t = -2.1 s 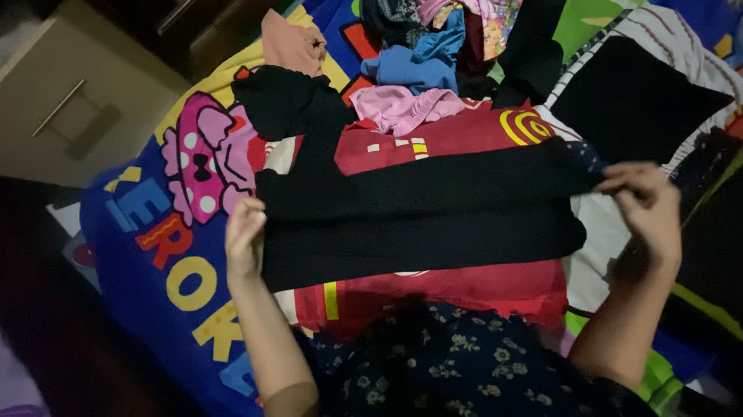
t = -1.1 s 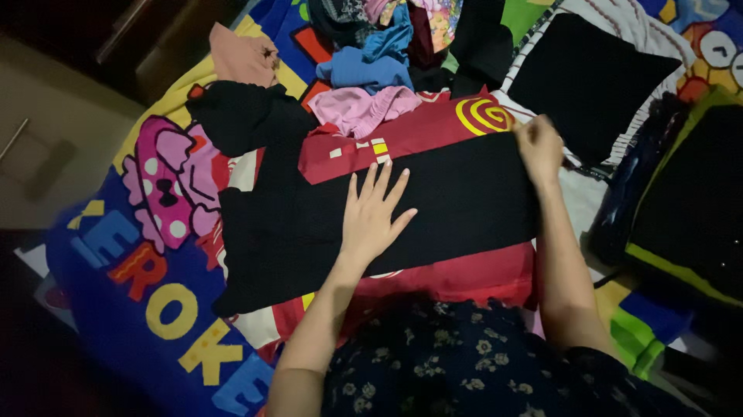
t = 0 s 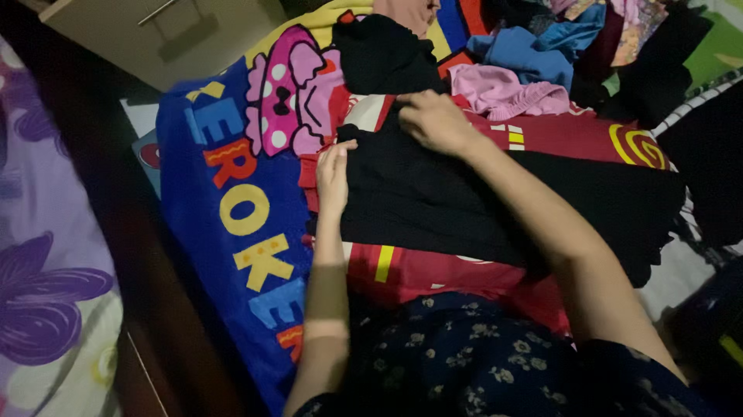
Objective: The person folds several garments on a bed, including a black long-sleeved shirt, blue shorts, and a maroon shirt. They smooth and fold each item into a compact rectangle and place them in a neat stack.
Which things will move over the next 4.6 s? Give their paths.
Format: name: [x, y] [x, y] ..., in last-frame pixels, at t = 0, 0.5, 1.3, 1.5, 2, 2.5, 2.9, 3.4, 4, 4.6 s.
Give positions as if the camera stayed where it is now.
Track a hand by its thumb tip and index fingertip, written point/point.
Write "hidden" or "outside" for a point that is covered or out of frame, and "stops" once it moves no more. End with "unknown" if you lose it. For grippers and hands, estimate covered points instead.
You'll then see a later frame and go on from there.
left hand: [342, 150]/[354, 148] [343, 152]/[351, 147] [346, 122]/[325, 120] [349, 123]/[342, 118] [342, 154]/[335, 137] [360, 165]/[361, 159] [351, 156]/[352, 154] [346, 151]/[346, 148] [367, 135]/[367, 133] [479, 222]/[473, 214]
right hand: [407, 129]/[402, 120] [413, 146]/[384, 124] [476, 178]/[474, 163] [511, 148]/[518, 138] [480, 187]/[485, 181] [516, 240]/[517, 226] [690, 283]/[697, 270] [650, 180]/[665, 179] [645, 174]/[668, 158] [645, 177]/[667, 156]

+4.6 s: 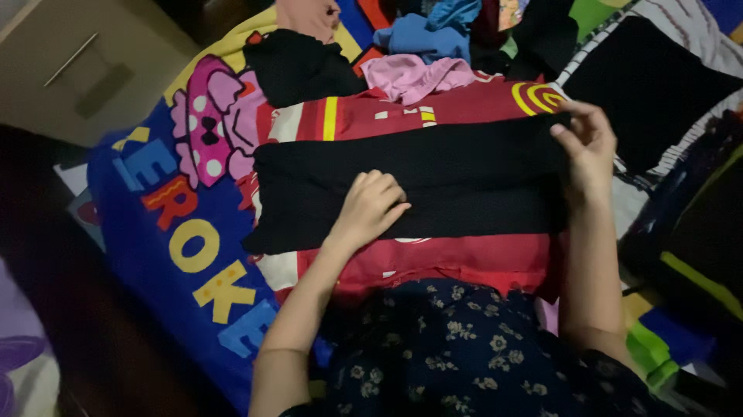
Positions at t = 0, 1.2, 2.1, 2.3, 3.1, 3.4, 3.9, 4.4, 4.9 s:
left hand: [410, 208]/[401, 202] [323, 142]/[321, 139] [388, 191]/[366, 149] [351, 198]/[327, 160] [277, 223]/[275, 213] [269, 225]/[267, 227] [285, 202]/[278, 196] [293, 164]/[286, 178] [355, 163]/[332, 137]
right hand: [553, 131]/[566, 107] [571, 133]/[570, 132] [475, 175]/[490, 139] [498, 173]/[516, 139] [354, 224]/[353, 218] [357, 226]/[361, 225] [354, 234]/[340, 212] [364, 214]/[363, 210] [365, 225]/[358, 215]

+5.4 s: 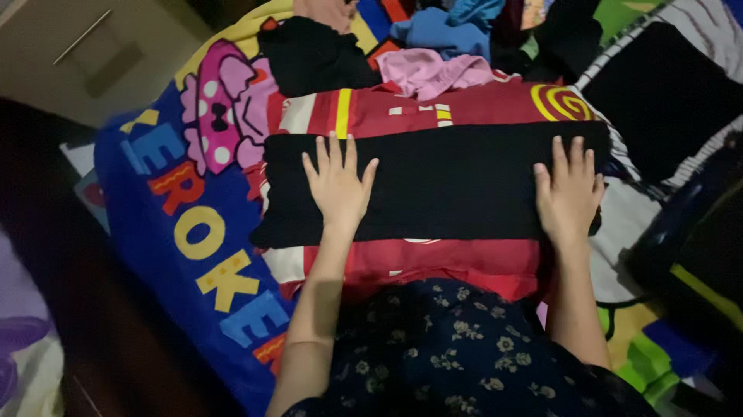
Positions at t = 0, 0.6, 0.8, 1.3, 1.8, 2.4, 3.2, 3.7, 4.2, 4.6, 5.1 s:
black long-sleeved shirt with polka-dot hem: [432, 185] [435, 180] [431, 183] [442, 180] [444, 175] [431, 179] [438, 178] [426, 180] stops
left hand: [375, 160]/[347, 134] [513, 192]/[516, 144] [515, 191]/[514, 143] [540, 204]/[550, 157] [564, 215]/[585, 166] [570, 218]/[594, 172] [480, 158]/[468, 137] [541, 201]/[532, 155] [527, 213]/[521, 198] [505, 130]/[504, 120] [569, 194]/[593, 150]
right hand: [536, 167]/[557, 137] [603, 179]/[584, 181] [603, 182]/[584, 190] [612, 189]/[625, 174] [613, 178]/[617, 168] [596, 214]/[568, 221] [557, 217]/[564, 177] [589, 143]/[587, 131] [591, 133]/[607, 135] [589, 172]/[598, 164] [566, 180]/[584, 168]

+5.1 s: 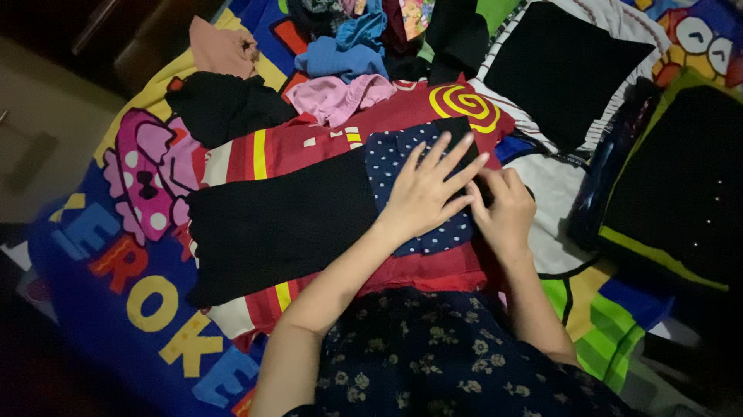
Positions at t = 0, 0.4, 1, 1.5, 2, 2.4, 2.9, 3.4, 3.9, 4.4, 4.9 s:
black long-sleeved shirt with polka-dot hem: [340, 208] [345, 207] [320, 217] [327, 216] [364, 209] [328, 211] [306, 223] stops
left hand: [468, 196]/[475, 153] [459, 187]/[452, 158] [432, 179]/[423, 164] [411, 176]/[415, 159] [431, 177]/[434, 158] [289, 202]/[283, 193] [244, 219]/[247, 198] [244, 221]/[194, 204] [313, 216]/[288, 189] [262, 213]/[231, 191] [271, 219]/[247, 195]
right hand: [465, 184]/[476, 169] [473, 186]/[480, 170] [416, 218]/[417, 176] [463, 164]/[444, 152] [482, 155]/[451, 150] [367, 197]/[384, 149] [355, 189]/[355, 150] [348, 187]/[347, 157] [334, 202]/[333, 169] [340, 187]/[349, 149] [351, 193]/[358, 156]

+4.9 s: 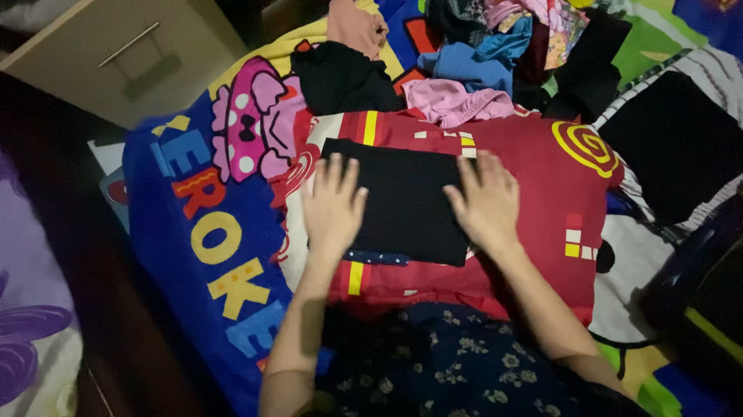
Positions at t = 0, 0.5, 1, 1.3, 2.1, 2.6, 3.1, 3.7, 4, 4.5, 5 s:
black long-sleeved shirt with polka-dot hem: [398, 204] [396, 203] [401, 206] [404, 208] [419, 163] [411, 207] [407, 203] [407, 201] [410, 199] [411, 203] [410, 207]
left hand: [363, 191]/[349, 161] [356, 155]/[353, 149] [410, 187]/[402, 154] [353, 169]/[329, 147] [359, 130]/[349, 96] [325, 248]/[339, 243] [335, 210]/[319, 212] [339, 244]/[331, 229] [341, 246]/[335, 234] [322, 225]/[315, 216] [350, 178]/[340, 180]
right hand: [447, 189]/[466, 155] [454, 178]/[464, 141] [409, 212]/[413, 172] [455, 184]/[474, 148] [500, 150]/[505, 104] [481, 267]/[456, 269] [453, 193]/[445, 183] [389, 135]/[381, 126] [413, 134]/[409, 128] [403, 129]/[398, 122] [405, 133]/[397, 116]

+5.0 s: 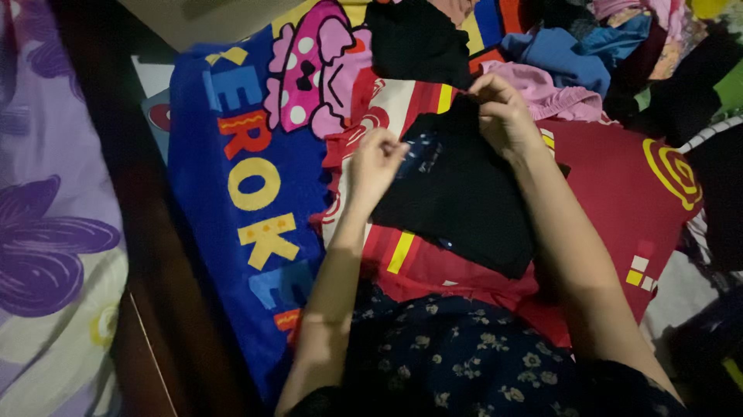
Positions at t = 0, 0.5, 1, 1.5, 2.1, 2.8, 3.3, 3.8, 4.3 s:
black long-sleeved shirt with polka-dot hem: [462, 192] [467, 190] [464, 195] [464, 191] [434, 157] [451, 163] [446, 166] [436, 178] [449, 181]
left hand: [405, 148]/[394, 147] [398, 171]/[384, 157] [391, 220]/[385, 196] [402, 212]/[379, 200] [408, 167]/[347, 135] [379, 144]/[362, 115] [350, 146]/[361, 127] [368, 148]/[347, 134] [364, 188]/[351, 180]
right hand: [477, 111]/[474, 91] [442, 118]/[435, 101] [425, 114]/[418, 104] [480, 148]/[490, 128] [476, 188]/[490, 138] [437, 247]/[443, 216] [450, 253]/[438, 241] [485, 199]/[496, 178] [524, 193]/[540, 156]

